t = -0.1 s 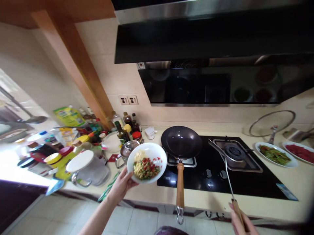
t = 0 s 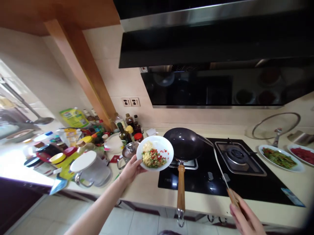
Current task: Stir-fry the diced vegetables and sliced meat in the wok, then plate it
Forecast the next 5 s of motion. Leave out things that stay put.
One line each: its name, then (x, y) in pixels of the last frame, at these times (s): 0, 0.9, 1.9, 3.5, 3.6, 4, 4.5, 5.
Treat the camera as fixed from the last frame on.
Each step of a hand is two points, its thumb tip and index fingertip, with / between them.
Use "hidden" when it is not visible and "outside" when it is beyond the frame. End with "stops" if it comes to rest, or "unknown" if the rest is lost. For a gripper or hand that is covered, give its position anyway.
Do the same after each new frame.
white bowl: (155, 153) (174, 139) (176, 123) (172, 123) (172, 123) (176, 121) (172, 124) (172, 123)
metal spatula with wooden handle: hidden (186, 145) (199, 132) (200, 141) (203, 145) (204, 148) (206, 154) (205, 156)
diced garlic and chili peppers: (154, 157) (172, 143) (181, 147) stops
left hand: (144, 159)/(144, 155) (167, 141)/(166, 137) (172, 121)/(167, 117) (166, 124)/(162, 121) (165, 124)/(162, 121) (165, 126)/(166, 118) (162, 129)/(162, 122) (163, 129)/(163, 122)

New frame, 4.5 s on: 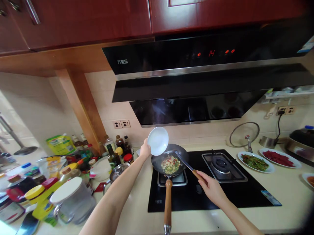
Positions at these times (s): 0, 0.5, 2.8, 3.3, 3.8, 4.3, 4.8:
white bowl: (158, 141) (158, 140) (127, 208) stops
metal spatula with wooden handle: (187, 164) (186, 166) (175, 161) (175, 169) (179, 153) (168, 169) (175, 155)
left hand: (149, 145)/(149, 139) (150, 146)/(150, 139) outside (162, 223)/(167, 232) (166, 228)/outside (165, 227)/outside (165, 230)/outside
right hand: (200, 178)/(195, 170) (199, 183)/(194, 174) (186, 168)/(184, 166) (192, 177)/(190, 178) (182, 150)/(183, 152) (175, 171)/(172, 172) (179, 155)/(179, 156)

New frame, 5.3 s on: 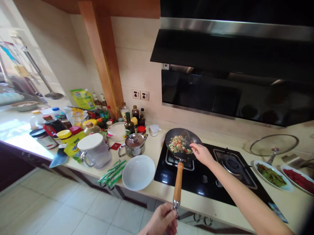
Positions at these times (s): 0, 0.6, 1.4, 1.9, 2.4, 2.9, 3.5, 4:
metal spatula with wooden handle: (190, 144) (187, 151) (189, 150) (193, 157) (186, 152) (185, 149) (191, 144) (192, 140)
right hand: (193, 149)/(190, 148) (194, 156)/(189, 155) (195, 163)/(190, 161) (208, 174)/(201, 174) (198, 167)/(193, 167) (192, 157)/(188, 157) (201, 153)/(197, 152) (199, 139)/(198, 139)

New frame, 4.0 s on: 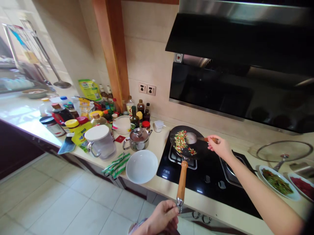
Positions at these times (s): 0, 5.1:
metal spatula with wooden handle: (199, 138) (194, 157)
left hand: (180, 206)/(177, 213) outside
right hand: (206, 139)/(205, 138) (204, 177)/(207, 169)

